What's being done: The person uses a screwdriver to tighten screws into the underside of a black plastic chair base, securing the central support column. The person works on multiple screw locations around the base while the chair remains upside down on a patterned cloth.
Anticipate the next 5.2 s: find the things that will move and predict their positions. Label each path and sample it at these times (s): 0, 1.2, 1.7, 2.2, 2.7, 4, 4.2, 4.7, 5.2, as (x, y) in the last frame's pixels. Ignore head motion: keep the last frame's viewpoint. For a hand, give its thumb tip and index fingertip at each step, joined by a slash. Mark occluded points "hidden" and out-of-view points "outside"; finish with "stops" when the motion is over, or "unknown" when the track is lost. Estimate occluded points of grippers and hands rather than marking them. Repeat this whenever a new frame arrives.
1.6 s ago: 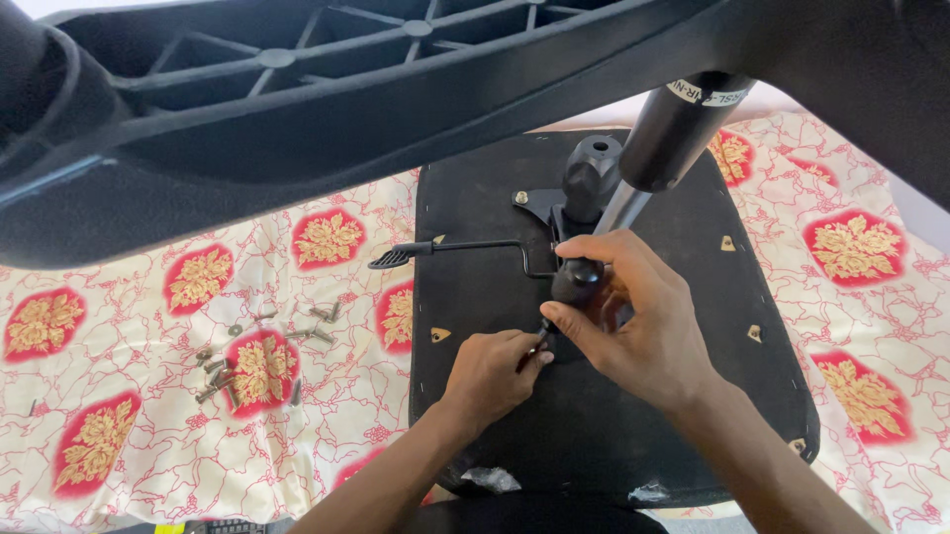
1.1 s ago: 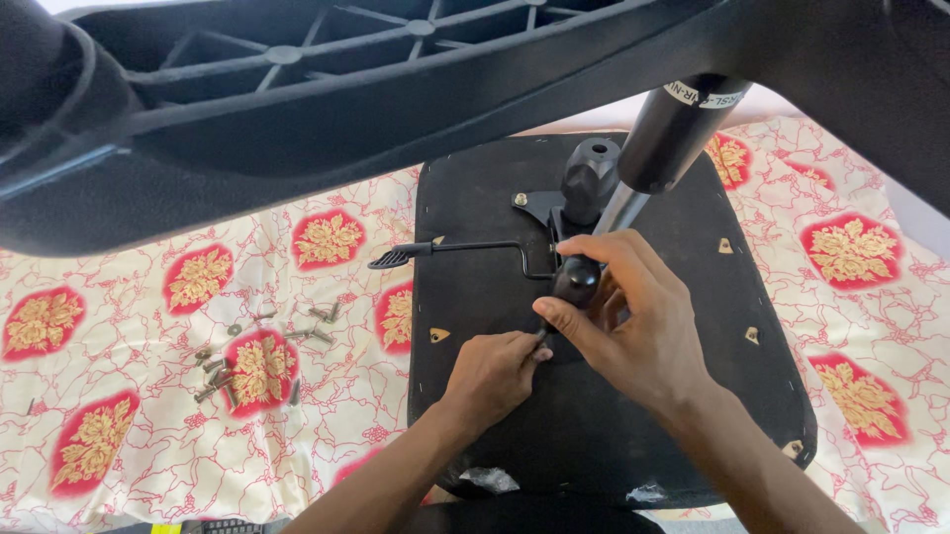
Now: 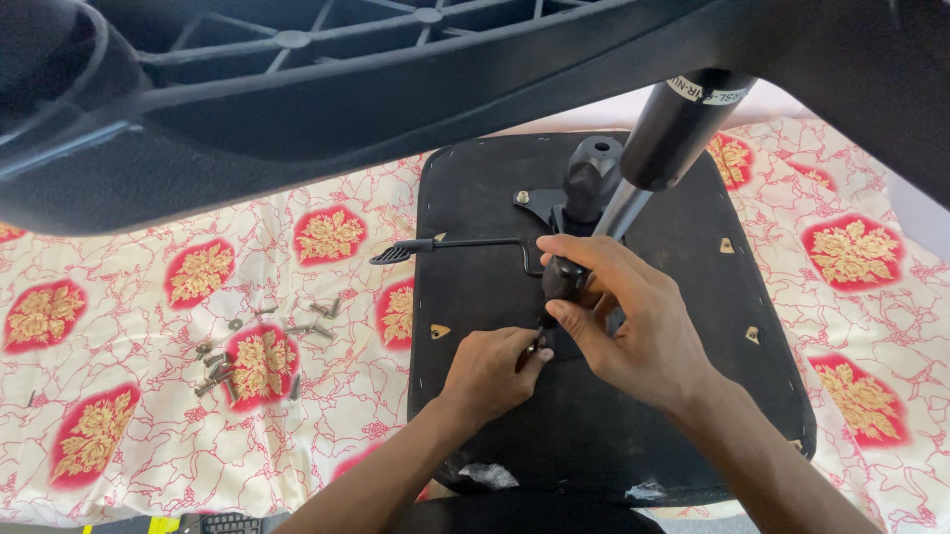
black-handled screwdriver: (560, 286) (578, 283) (565, 288) (579, 295) (566, 289) (563, 278) (565, 278) (565, 290) (595, 290)
right hand: (549, 309)/(546, 242) (545, 300)/(583, 242) (558, 311)/(544, 246) (543, 311)/(568, 250) (548, 309)/(559, 250) (550, 305)/(555, 242) (552, 300)/(553, 240) (541, 314)/(555, 255) (556, 282)/(610, 251)

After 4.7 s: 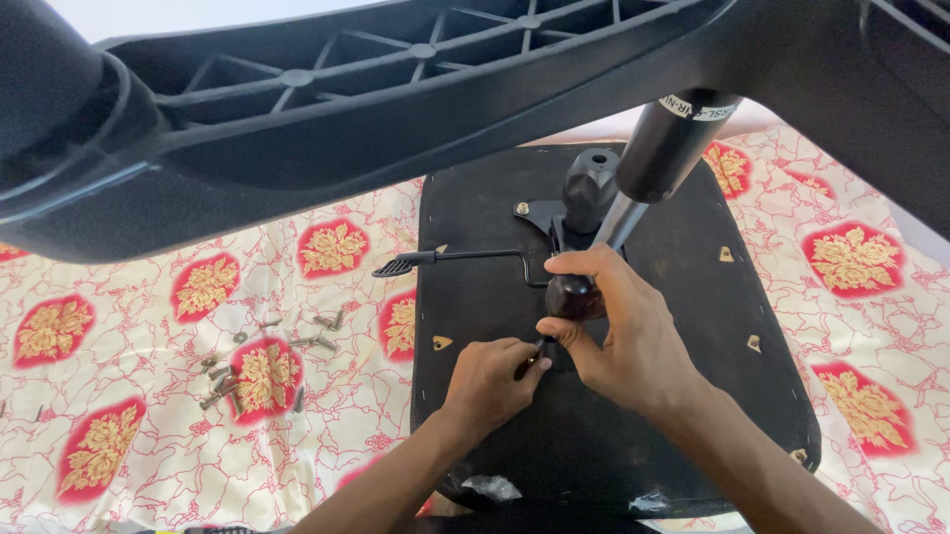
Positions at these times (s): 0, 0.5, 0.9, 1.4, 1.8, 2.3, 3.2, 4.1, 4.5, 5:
black-handled screwdriver: (564, 301) (593, 301) (557, 287) (552, 298) (543, 300) (553, 305) (586, 299) (554, 302) (567, 300) (558, 321)
right hand: (541, 324)/(554, 266) (555, 293)/(608, 263) (555, 315)/(551, 233) (549, 317)/(534, 281) (532, 317)/(523, 280) (537, 320)/(537, 277) (547, 301)/(586, 266) (534, 327)/(537, 279) (555, 322)/(557, 283) (537, 336)/(546, 301)

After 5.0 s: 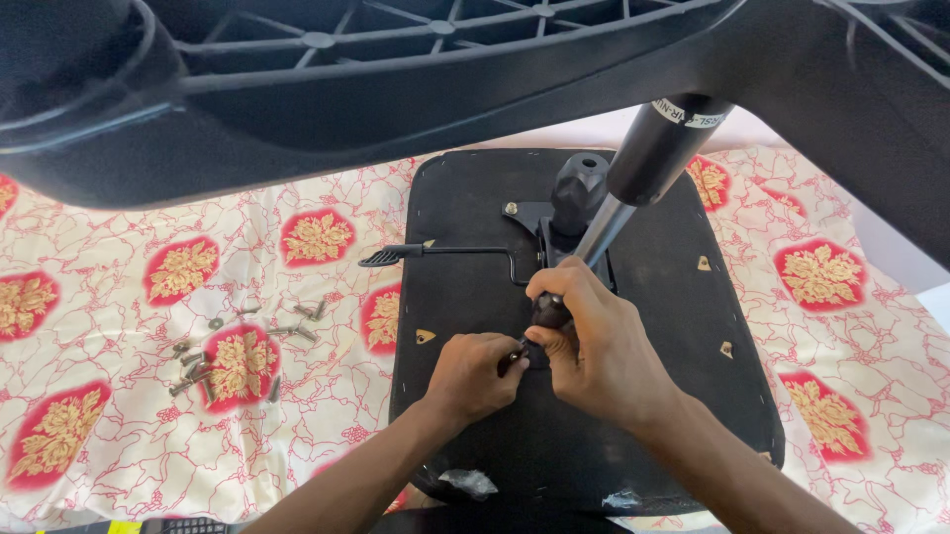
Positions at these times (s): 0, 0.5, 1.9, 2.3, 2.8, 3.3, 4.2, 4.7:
black-handled screwdriver: (548, 313) (551, 306) (651, 311) (733, 275) (812, 217) (894, 200) (805, 277) (794, 283)
left hand: (524, 359)/(520, 356) (525, 361)/(517, 362) (525, 353)/(528, 332) (527, 350)/(529, 331) (635, 357)/(636, 341) (679, 347)/(670, 326) (670, 348)/(660, 335) (672, 350)/(662, 335)
right hand: (527, 328)/(537, 292) (530, 316)/(546, 278) (634, 315)/(764, 257) (714, 291)/(929, 254) (797, 237)/outside (842, 220)/outside (787, 281)/(832, 225) (766, 287)/(803, 234)

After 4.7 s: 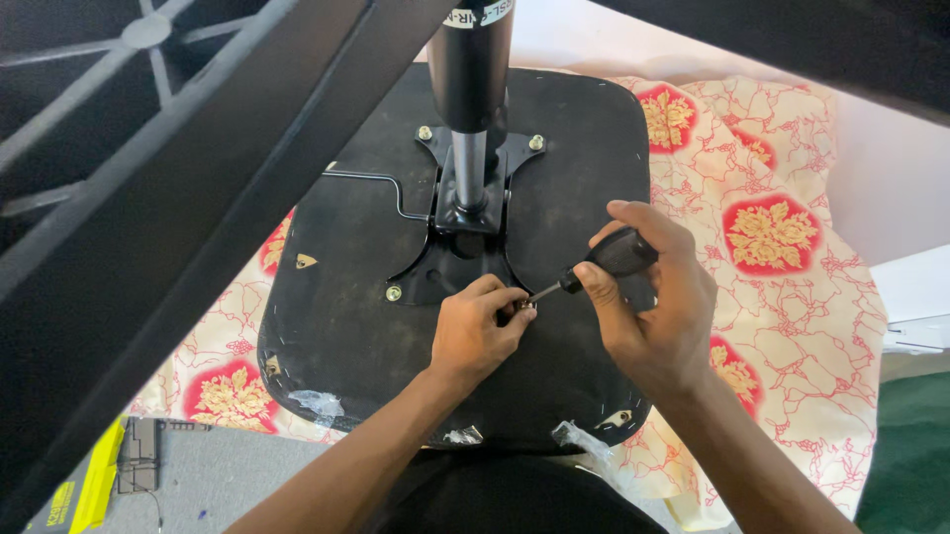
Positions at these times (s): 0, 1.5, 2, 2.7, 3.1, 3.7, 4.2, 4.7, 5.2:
black-handled screwdriver: (604, 263) (599, 262) (595, 250) (591, 264) (589, 264) (593, 264) (584, 262) (604, 263) (592, 257)
left hand: (531, 310)/(527, 294) (548, 315)/(537, 304) (547, 311)/(541, 308) (557, 320)/(540, 313) (552, 316)/(543, 316) (555, 313)/(543, 311) (559, 314)/(546, 308) stops
right hand: (582, 262)/(620, 208) (551, 252)/(599, 227) (569, 259)/(601, 195) (556, 274)/(588, 224) (555, 284)/(583, 211) (579, 285)/(600, 225) (567, 281)/(572, 223) (597, 276)/(614, 215) (574, 275)/(585, 213)

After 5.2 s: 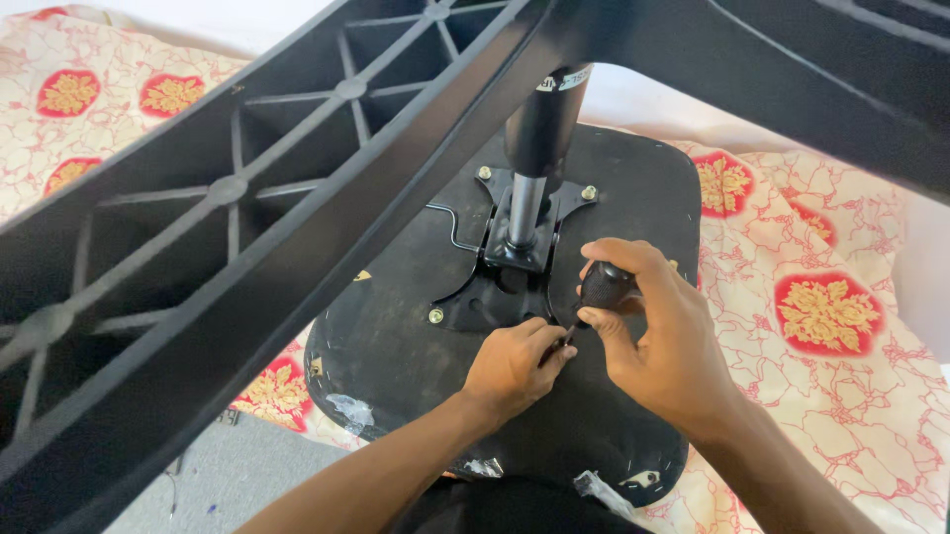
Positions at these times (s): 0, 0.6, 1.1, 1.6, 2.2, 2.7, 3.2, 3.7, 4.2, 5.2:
black-handled screwdriver: (600, 292) (602, 289) (614, 301) (607, 292) (609, 281) (602, 285) (596, 281) (571, 286) (611, 294) (602, 285)
left hand: (575, 352)/(567, 337) (574, 354)/(561, 342) (576, 353)/(562, 338) (566, 346)/(560, 346) (577, 350)/(560, 345) (569, 344)/(560, 341) (565, 343)/(558, 336) (565, 345)/(554, 339) (572, 343)/(557, 338) (566, 339)/(548, 334)
right hand: (583, 308)/(595, 249) (577, 302)/(597, 245) (572, 292)/(624, 264) (580, 305)/(600, 242) (581, 297)/(617, 234) (562, 301)/(607, 236) (582, 301)/(609, 232) (541, 303)/(565, 240) (565, 287)/(620, 257) (567, 297)/(607, 241)

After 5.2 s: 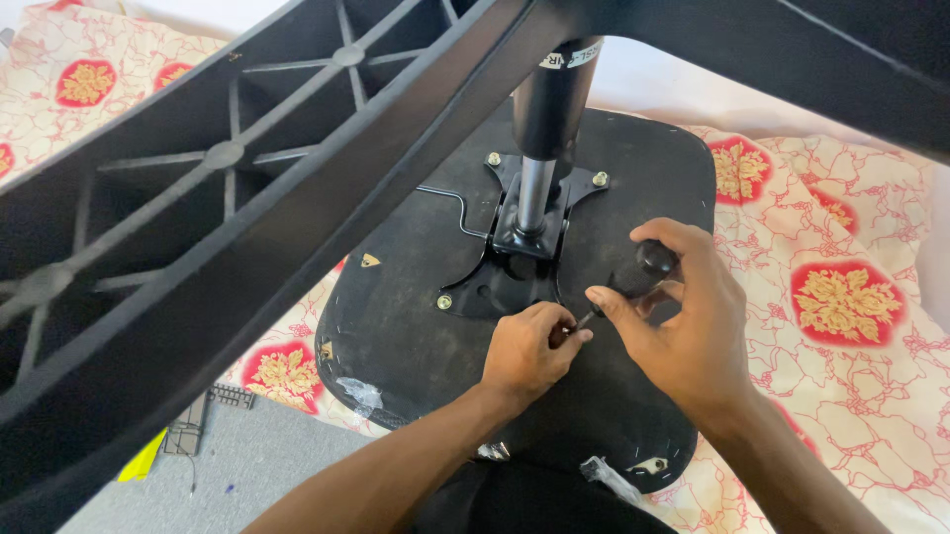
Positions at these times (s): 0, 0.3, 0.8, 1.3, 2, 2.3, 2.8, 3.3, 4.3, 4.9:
right hand: (595, 289)/(639, 232) (585, 290)/(638, 242) (605, 302)/(622, 229) (592, 290)/(648, 231) (588, 295)/(635, 211) (604, 303)/(631, 237) (585, 282)/(637, 233) (590, 285)/(643, 236) (579, 290)/(609, 234) (589, 271)/(646, 250)

